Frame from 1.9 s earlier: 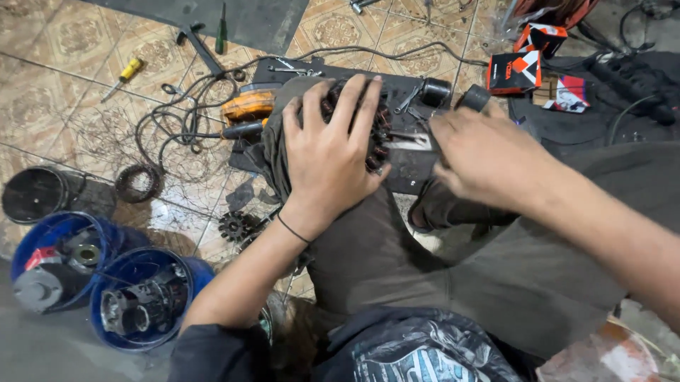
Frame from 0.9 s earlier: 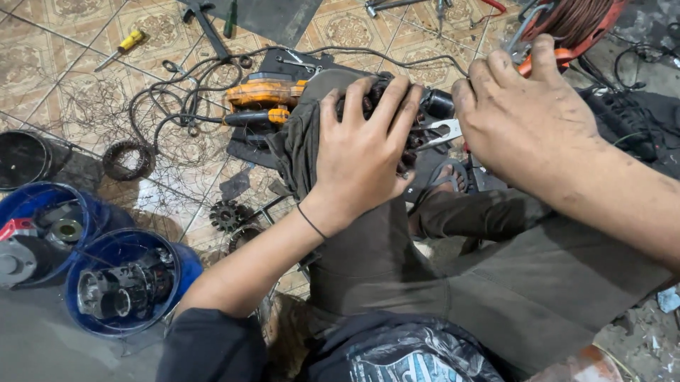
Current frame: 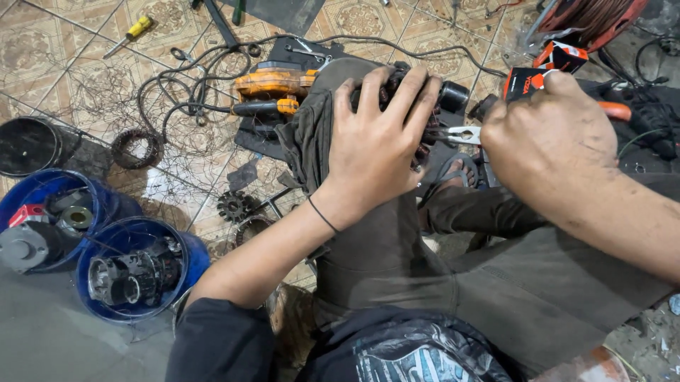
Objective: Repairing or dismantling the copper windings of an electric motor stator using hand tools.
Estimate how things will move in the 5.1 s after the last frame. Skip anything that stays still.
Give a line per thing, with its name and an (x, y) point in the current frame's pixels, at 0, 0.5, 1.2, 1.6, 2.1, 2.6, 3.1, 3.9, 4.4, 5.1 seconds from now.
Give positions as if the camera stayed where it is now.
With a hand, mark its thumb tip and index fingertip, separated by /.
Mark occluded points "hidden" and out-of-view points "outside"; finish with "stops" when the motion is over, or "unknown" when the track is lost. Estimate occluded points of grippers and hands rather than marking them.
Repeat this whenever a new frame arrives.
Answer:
orange-handled long-nose pliers: (484, 135) (508, 133) (484, 165) (485, 159) (487, 158) (482, 155) (478, 147) (494, 181) (472, 156) (468, 168)
left hand: (423, 136)/(433, 72) (423, 149)/(431, 62) (426, 143)/(434, 66) (434, 141)/(447, 66) (445, 136)/(449, 66) (439, 144)/(451, 67) (438, 145)/(453, 65) (435, 146)/(451, 64) (438, 147)/(450, 67) (436, 144)/(446, 67)
right hand: (506, 120)/(519, 126) (521, 152)/(533, 141) (488, 184)/(499, 177) (484, 182)/(502, 168) (490, 180)/(516, 179) (477, 169)/(488, 160) (485, 166)/(499, 145) (488, 195)/(493, 192) (475, 172)/(485, 163) (468, 187)/(476, 178)

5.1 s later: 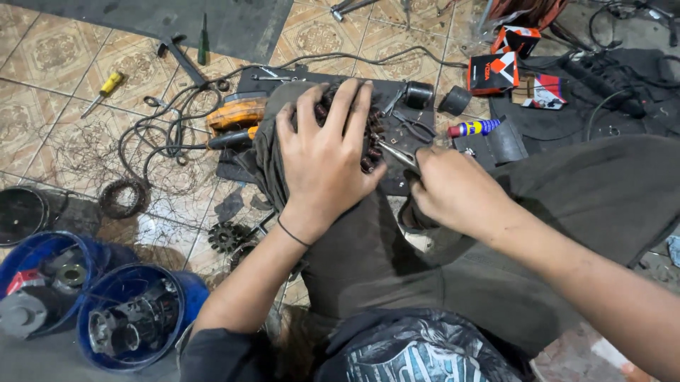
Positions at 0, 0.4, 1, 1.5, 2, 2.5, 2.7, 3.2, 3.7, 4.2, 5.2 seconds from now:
orange-handled long-nose pliers: (419, 166) (426, 166) (434, 210) (416, 245) (416, 246) (428, 243) (436, 220) (421, 184) (415, 181) (420, 172) (423, 182)
right hand: (421, 183)/(429, 173) (429, 182)/(439, 159) (439, 226)/(427, 214) (425, 252)/(414, 243) (427, 263)/(414, 219) (433, 257)/(410, 240) (463, 234)/(434, 222) (426, 227)/(427, 192) (416, 223)/(418, 180) (417, 193)/(429, 166) (408, 207)/(411, 195)

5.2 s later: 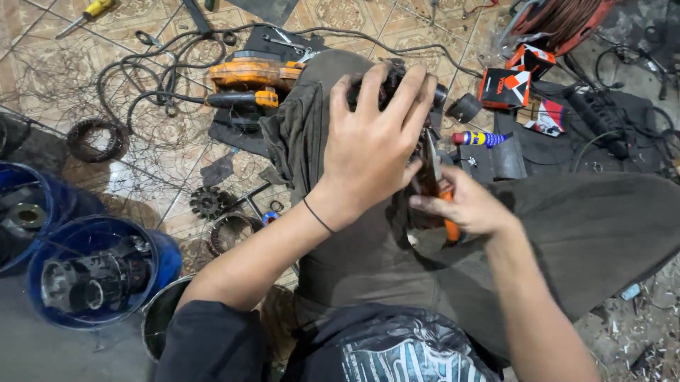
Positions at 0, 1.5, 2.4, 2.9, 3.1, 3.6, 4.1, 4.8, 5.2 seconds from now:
orange-handled long-nose pliers: (438, 186) (454, 183) (448, 173) (427, 188) (478, 164) (454, 174) (450, 175) (451, 188) (450, 190)
left hand: (415, 134)/(426, 72) (416, 145)/(427, 72) (410, 150)/(426, 76) (410, 129)/(428, 70) (415, 134)/(422, 64) (405, 145)/(419, 73) stops
right hand: (418, 207)/(423, 196) (432, 191)/(451, 196) (451, 194)/(459, 157) (405, 182)/(403, 185) (465, 164)/(483, 157) (454, 197)/(454, 171) (449, 194)/(454, 146) (451, 208)/(450, 168) (444, 213)/(452, 182)

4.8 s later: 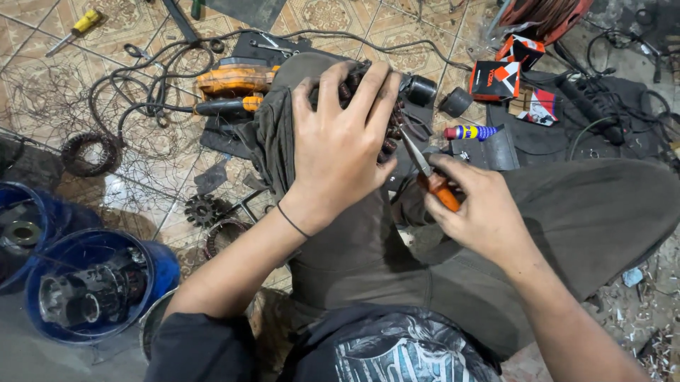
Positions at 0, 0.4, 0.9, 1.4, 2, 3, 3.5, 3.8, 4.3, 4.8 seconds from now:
copper-wound motor stator: (361, 112) (363, 113) (366, 114) (366, 115) (363, 114) (359, 114) (353, 115) (350, 117) (350, 121) (340, 124)
orange-handled long-nose pliers: (433, 180) (432, 182) (434, 179) (433, 181) (439, 175) (406, 183) (444, 134) (449, 162) (409, 179) (400, 175)
left hand: (385, 141)/(391, 69) (388, 144)/(393, 71) (389, 143)/(395, 72) (390, 146)/(396, 71) (389, 147)/(394, 74) (380, 138)/(394, 74) (382, 147)/(390, 70) (378, 148)/(382, 74) (380, 144)/(383, 79) (373, 143)/(373, 77)
right hand: (435, 200)/(431, 161) (428, 206)/(434, 174) (434, 201)/(431, 166) (431, 196)/(442, 181) (443, 190)/(460, 166) (396, 194)/(406, 196) (460, 138)/(467, 129) (448, 188)/(465, 171) (407, 197)/(413, 191) (399, 189)/(400, 180)

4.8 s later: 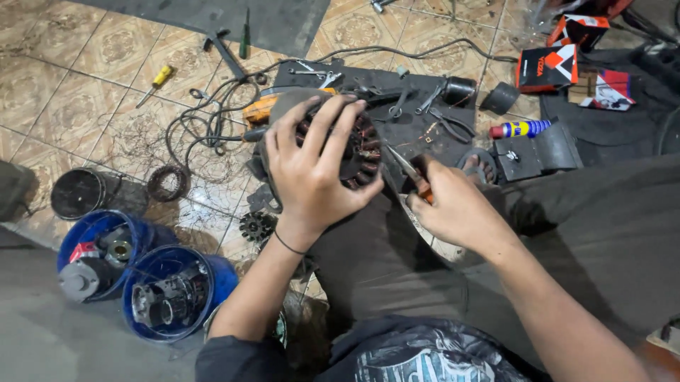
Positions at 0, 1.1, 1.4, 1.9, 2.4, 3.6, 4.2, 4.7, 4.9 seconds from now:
copper-wound motor stator: (338, 144) (345, 146) (349, 145) (378, 146) (301, 140) (416, 29) (411, 69) (414, 93) (422, 97)
orange-handled long-nose pliers: (420, 184) (404, 186) (418, 194) (450, 175) (433, 172) (503, 118) (533, 68) (573, 57) (579, 70)
left hand: (377, 158)/(361, 99) (386, 168)/(363, 110) (399, 165)/(376, 111) (413, 173)/(415, 117) (330, 157)/(288, 100) (460, 46)/outside (441, 104)/(458, 24) (442, 112)/(448, 40) (443, 125)/(464, 53)
right hand: (419, 198)/(421, 189) (397, 196)/(399, 188) (413, 205)/(423, 211) (447, 183)/(456, 180) (421, 187)/(429, 191) (508, 130)/(514, 133) (528, 97)/(525, 66) (556, 86)/(563, 71) (559, 98)/(582, 88)

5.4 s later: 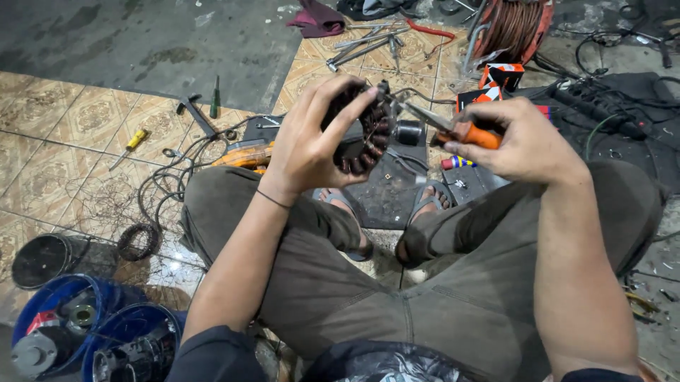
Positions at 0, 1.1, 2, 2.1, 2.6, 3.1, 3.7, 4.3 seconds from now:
copper-wound motor stator: (356, 129) (342, 128) (348, 145) (348, 145) (347, 142) (347, 125) (353, 143) (352, 142)
orange-handled long-nose pliers: (457, 129) (393, 151) (396, 157) (394, 156) (388, 154) (394, 145) stops
left hand: (373, 150)/(374, 88) (352, 169)/(362, 93) (361, 174)/(363, 81) (362, 175)/(360, 80) (359, 168)/(358, 79) (359, 155)/(361, 77) (365, 177)/(363, 91) (366, 174)/(361, 85)
right hand: (456, 152)/(463, 137) (388, 179)/(397, 179) (394, 172)/(405, 180) (396, 173)/(403, 176) (381, 174)/(387, 171) (384, 162)/(383, 152) (394, 173)/(394, 168) (387, 173)/(394, 165)

